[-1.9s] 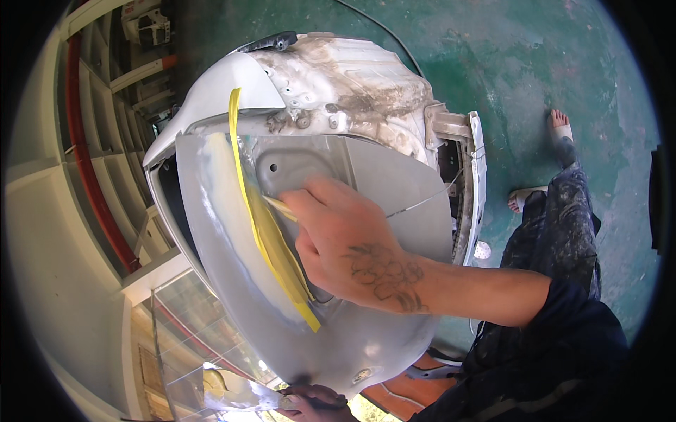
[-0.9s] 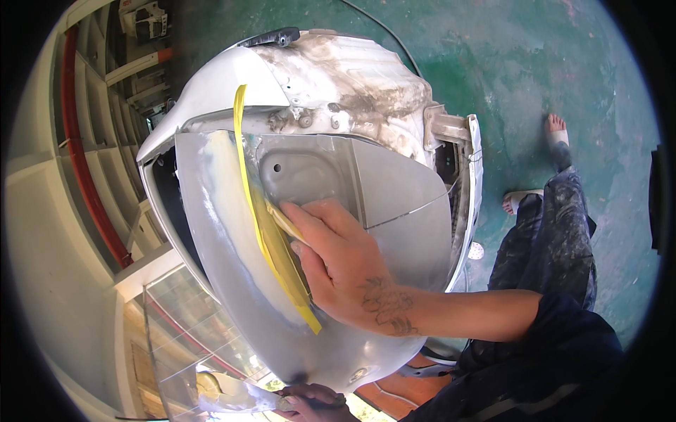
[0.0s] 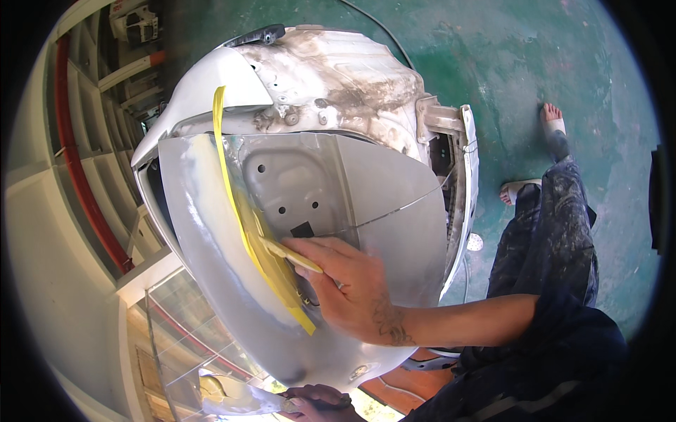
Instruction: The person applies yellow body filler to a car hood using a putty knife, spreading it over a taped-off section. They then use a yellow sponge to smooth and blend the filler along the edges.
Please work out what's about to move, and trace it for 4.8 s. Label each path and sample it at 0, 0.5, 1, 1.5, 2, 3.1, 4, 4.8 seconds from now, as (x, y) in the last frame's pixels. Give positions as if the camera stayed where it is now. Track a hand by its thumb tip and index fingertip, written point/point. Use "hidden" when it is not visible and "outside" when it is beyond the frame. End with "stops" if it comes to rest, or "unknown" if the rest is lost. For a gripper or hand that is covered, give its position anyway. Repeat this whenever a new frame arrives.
yellow plastic filler spreader: (289, 254) (295, 238) (307, 300) (303, 252) (309, 302) (337, 210) (412, 214) (399, 211)
metal putty knife with dark handle: (254, 399) (250, 396) (253, 396) (256, 402) (260, 408) (256, 401) (265, 382) (293, 397)
left hand: (290, 408)/(301, 401) (279, 403)/(293, 390) (284, 402)/(293, 384) (292, 408)/(292, 398) (300, 415)/(288, 400) (286, 413)/(302, 406) (284, 387)/(284, 390) (331, 327)/(332, 328)
right hand: (312, 271)/(293, 242) (322, 254)/(297, 224) (338, 304)/(306, 284) (339, 269)/(301, 242) (346, 298)/(305, 292) (341, 218)/(320, 193) (419, 208)/(395, 193) (412, 217)/(385, 201)

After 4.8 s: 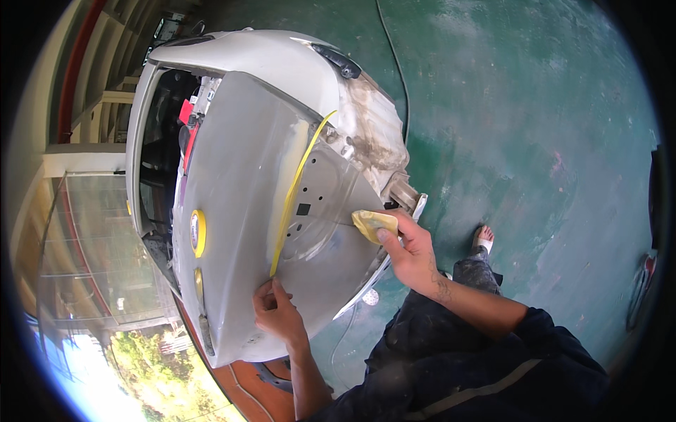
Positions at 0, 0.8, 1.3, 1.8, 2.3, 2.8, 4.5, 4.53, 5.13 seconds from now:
yellow plastic filler spreader: (375, 225) (303, 192) (285, 273) (327, 237) (315, 179) (283, 235) (311, 169) (309, 168) (362, 177)
left hand: (277, 282)/(274, 284) (352, 360)/(348, 361) (353, 361)/(350, 361) (338, 339)/(335, 337) (353, 354)/(350, 352) (357, 356)/(355, 353) (360, 358)/(358, 352) (360, 358)/(358, 352) (287, 313)/(286, 310)
right hand: (380, 231)/(371, 217) (319, 201)/(307, 186) (291, 281)/(282, 276) (333, 247)/(330, 232) (321, 203)/(324, 191) (296, 259)/(296, 243) (323, 204)/(322, 174) (322, 200)/(321, 170) (368, 189)/(369, 170)

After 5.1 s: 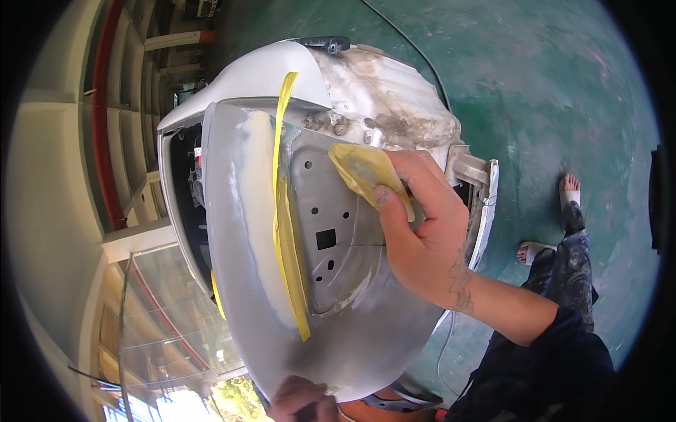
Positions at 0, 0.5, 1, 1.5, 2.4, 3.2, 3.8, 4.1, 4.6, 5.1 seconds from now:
yellow plastic filler spreader: (368, 177) (380, 197) (354, 184) (283, 176) (276, 206) (301, 272) (276, 208) (307, 198) (270, 245) (322, 331)
strip of yellow masking tape: (276, 211) (260, 224) (257, 220) (255, 216) (245, 287) (252, 284) (253, 278) (241, 266) (236, 321) (274, 364)
left hand: (324, 399)/(318, 399) (259, 143)/(245, 121) (240, 145)/(229, 140) (229, 147)/(223, 139) (185, 338)/(176, 326) (190, 336)/(184, 327) (185, 329)/(182, 323) (162, 293)/(158, 286) (180, 372)/(179, 365) outside
right hand: (389, 193)/(373, 161) (402, 209)/(385, 184) (380, 195)/(354, 165) (310, 210)/(294, 158) (309, 226)/(275, 186) (331, 283)/(299, 258) (307, 232)/(275, 194) (335, 225)/(301, 184) (313, 250)/(266, 235) (358, 327)/(321, 323)

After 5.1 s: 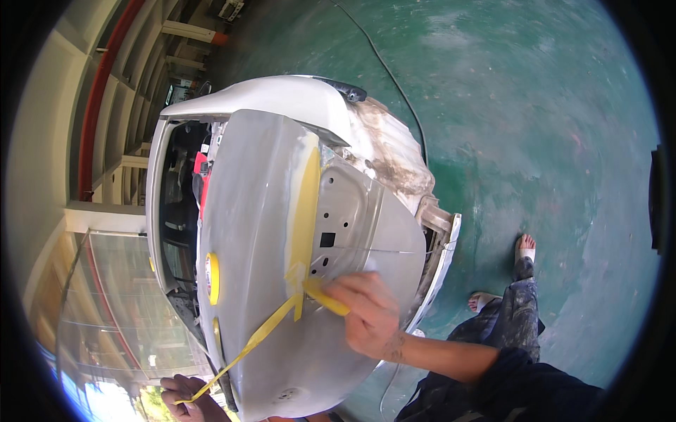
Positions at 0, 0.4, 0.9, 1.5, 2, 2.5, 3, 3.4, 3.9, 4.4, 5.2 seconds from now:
yellow plastic filler spreader: (325, 298) (314, 155) (292, 323) (317, 138) (292, 318) (338, 167) (319, 154) (324, 146) (308, 277) (346, 218) (310, 285)
strip of yellow masking tape: (257, 338) (257, 344) (246, 362) (286, 407) (282, 409) (295, 414) (289, 410) (287, 412) (285, 413) stops
left hand: (187, 396)/(188, 404) (196, 415)/(198, 411) (193, 418)/(195, 420) outside outside outside outside outside outside outside outside
right hand: (351, 301)/(329, 288) (336, 170)/(320, 152) (319, 328)/(298, 316) (341, 154)/(323, 136) (317, 327)/(298, 316) (353, 186)/(344, 168) (333, 177)/(331, 172) (337, 166)/(335, 168) (321, 300)/(318, 282) (355, 240)/(351, 224) (324, 297)/(323, 300)

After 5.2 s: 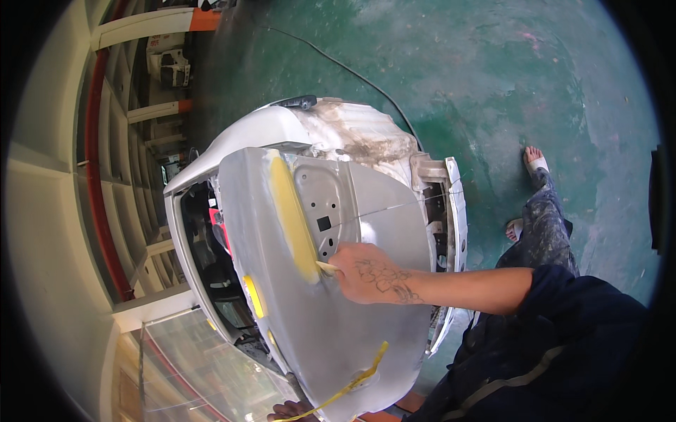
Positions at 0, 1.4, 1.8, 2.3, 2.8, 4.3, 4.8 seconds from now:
yellow plastic filler spreader: (327, 268) (296, 158) (313, 215) (381, 308) (485, 280) (460, 412) (451, 392)
strip of yellow masking tape: (343, 390) (342, 398) (343, 408) (304, 414) outside hidden hidden
left hand: outside outside outside outside outside outside (297, 397)/(290, 376)
right hand: (342, 273)/(344, 276) (316, 173)/(300, 160) (335, 222)/(320, 215) (395, 311)/(377, 302) (494, 283)/(478, 274) (462, 414)/(455, 409) (452, 394)/(446, 387)

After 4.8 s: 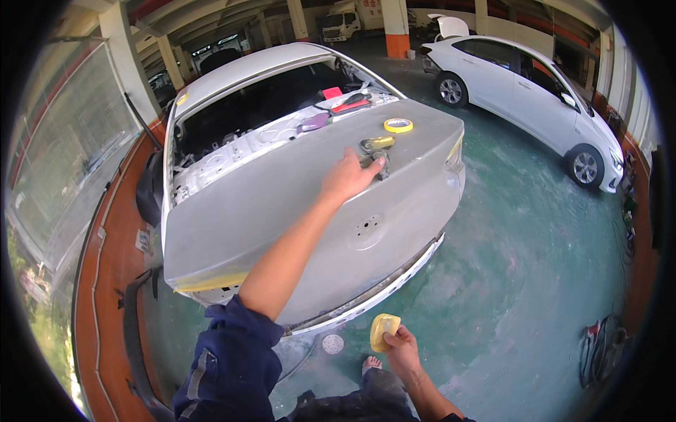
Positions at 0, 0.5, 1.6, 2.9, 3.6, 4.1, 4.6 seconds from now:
yellow plastic filler spreader: (383, 332) (401, 323) (247, 289) (219, 283) (212, 286) (215, 295) (205, 292)
metal putty knife with dark handle: (378, 154) (320, 145) (174, 208) (170, 195) (167, 194) (171, 204) (173, 205)
left hand: (382, 165)/(353, 163) (322, 166)/(304, 144) (177, 221)/(182, 217) (164, 211)/(179, 210) (162, 210)/(176, 208) (170, 221)/(177, 216) (173, 222)/(179, 216)
right hand: (385, 333)/(384, 322) (400, 327)/(403, 314) (242, 295)/(245, 293) (215, 296)/(220, 288) (209, 298)/(216, 291) (212, 306)/(220, 299) (204, 306)/(208, 296)

